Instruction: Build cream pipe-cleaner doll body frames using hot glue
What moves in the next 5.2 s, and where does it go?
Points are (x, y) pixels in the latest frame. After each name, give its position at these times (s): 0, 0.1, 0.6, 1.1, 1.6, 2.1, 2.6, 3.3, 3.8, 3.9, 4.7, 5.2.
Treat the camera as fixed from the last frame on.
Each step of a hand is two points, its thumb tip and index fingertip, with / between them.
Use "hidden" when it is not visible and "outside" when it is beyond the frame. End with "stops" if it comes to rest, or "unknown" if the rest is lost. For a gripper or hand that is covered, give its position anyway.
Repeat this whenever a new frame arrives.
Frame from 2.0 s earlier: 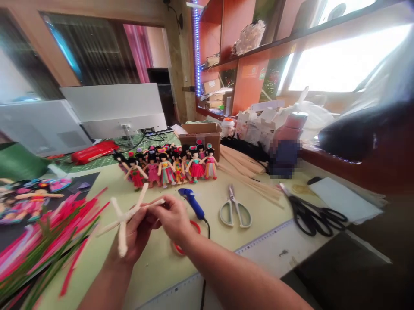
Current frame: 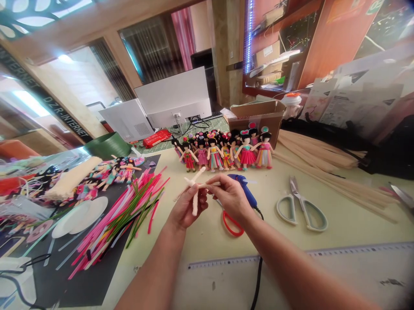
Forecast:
left hand: (198, 183)/(203, 187) (200, 185)/(201, 187) (202, 187)/(200, 186) (201, 186)/(200, 188) (198, 184)/(196, 190) (202, 187)/(201, 187) (204, 190)/(203, 188) (204, 188)/(203, 189) (208, 193)/(205, 189) (208, 193)/(204, 188) (192, 181)/(203, 187) (200, 187)/(202, 182)
right hand: (205, 185)/(207, 186) (206, 184)/(207, 184) (208, 182)/(210, 188) (211, 184)/(209, 184) (204, 190)/(204, 182) (207, 185)/(210, 186) (208, 184)/(213, 188) (209, 185)/(212, 187) (211, 185)/(217, 187) (211, 185)/(217, 187) (211, 184)/(212, 186) (214, 177)/(217, 182)

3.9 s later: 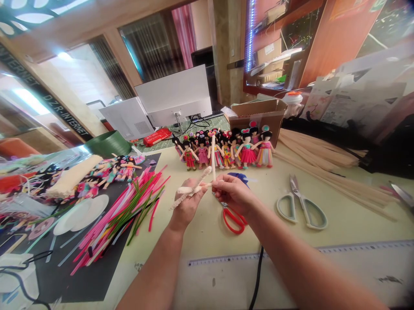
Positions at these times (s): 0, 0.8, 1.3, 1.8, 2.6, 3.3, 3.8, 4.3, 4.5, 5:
cream pipe-cleaner doll frame: (194, 189) (198, 183) (195, 184) (197, 182) (199, 181) (201, 184) (197, 181) (195, 181) (196, 180) (195, 177)
left hand: (209, 191)/(205, 186) (193, 179)/(203, 185) (201, 185)/(202, 180) (199, 184)/(203, 179) (194, 179)/(203, 193) (198, 180)/(200, 184) (196, 180)/(197, 179) (194, 179)/(196, 176) (193, 178)/(198, 177) (188, 175)/(198, 175)
right hand: (211, 183)/(218, 186) (212, 182)/(213, 184) (215, 175)/(218, 180) (217, 176)/(221, 181) (212, 179)/(214, 181) (214, 176)/(214, 180) (214, 177)/(216, 184) (211, 180)/(215, 188) (213, 179)/(217, 186) (215, 178)/(218, 185)

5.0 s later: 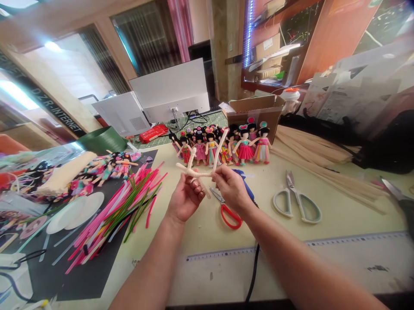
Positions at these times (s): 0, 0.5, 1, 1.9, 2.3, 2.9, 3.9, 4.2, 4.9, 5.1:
left hand: (186, 171)/(196, 171) (179, 172)/(195, 170) (192, 176)/(196, 177) (192, 183)/(192, 174) (188, 177)/(190, 175) (181, 170)/(191, 177) (188, 176)/(186, 170) (188, 178)/(186, 169) (185, 174)/(186, 172) (182, 173)/(183, 169)
right hand: (213, 174)/(216, 181) (213, 173)/(216, 180) (210, 176)/(213, 183) (211, 176)/(215, 182) (211, 175)/(215, 181) (209, 179)/(211, 185) (210, 176)/(213, 184) (209, 179)/(213, 185) (209, 179)/(212, 186) (207, 181)/(209, 188)

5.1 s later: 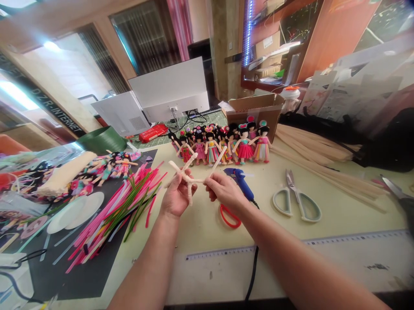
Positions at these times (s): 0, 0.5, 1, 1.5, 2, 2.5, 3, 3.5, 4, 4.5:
left hand: (181, 172)/(182, 168) (181, 171)/(186, 171) (185, 172)/(193, 172) (180, 169)/(192, 177) (194, 177)/(194, 174) (191, 177)/(194, 171) (185, 176)/(188, 171) (185, 177)/(187, 173) (188, 173)/(190, 174) (188, 174)/(187, 178)
right hand: (206, 180)/(208, 187) (207, 179)/(212, 185) (211, 177)/(213, 183) (208, 179)/(211, 186) (211, 174)/(214, 180) (212, 174)/(217, 179) (209, 175)/(210, 182) (209, 175)/(214, 181) (211, 175)/(213, 181) (208, 179)/(212, 186)

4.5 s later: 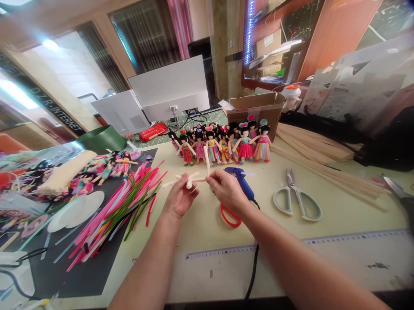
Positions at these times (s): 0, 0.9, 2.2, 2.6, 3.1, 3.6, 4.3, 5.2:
left hand: (188, 173)/(187, 177) (186, 172)/(187, 169) (185, 172)/(189, 169) (192, 171)/(195, 176) (196, 176)/(194, 177) (193, 176)/(191, 171) (193, 177)/(191, 170) (193, 173)/(197, 180)

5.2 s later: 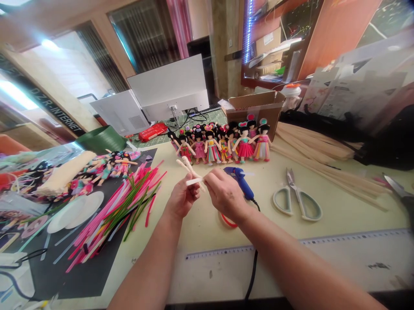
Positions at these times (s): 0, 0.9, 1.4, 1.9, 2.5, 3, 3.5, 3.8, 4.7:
cream pipe-cleaner doll frame: (192, 174) (185, 177) (184, 175) (188, 174) (196, 176) (192, 173) (186, 175) (183, 176) (181, 177)
left hand: (193, 173)/(197, 180) (195, 177)/(194, 179) (197, 179)/(195, 180) (198, 178)/(198, 178) (197, 177)/(200, 184) (201, 181)/(198, 183) (197, 177)/(196, 178) stops
right hand: (209, 182)/(207, 189) (206, 180)/(210, 187) (204, 181)/(210, 187) (209, 175)/(215, 181) (208, 181)/(208, 188) (204, 186)/(202, 191) (206, 179)/(208, 186) (207, 177)/(211, 184) (203, 181)/(208, 188)

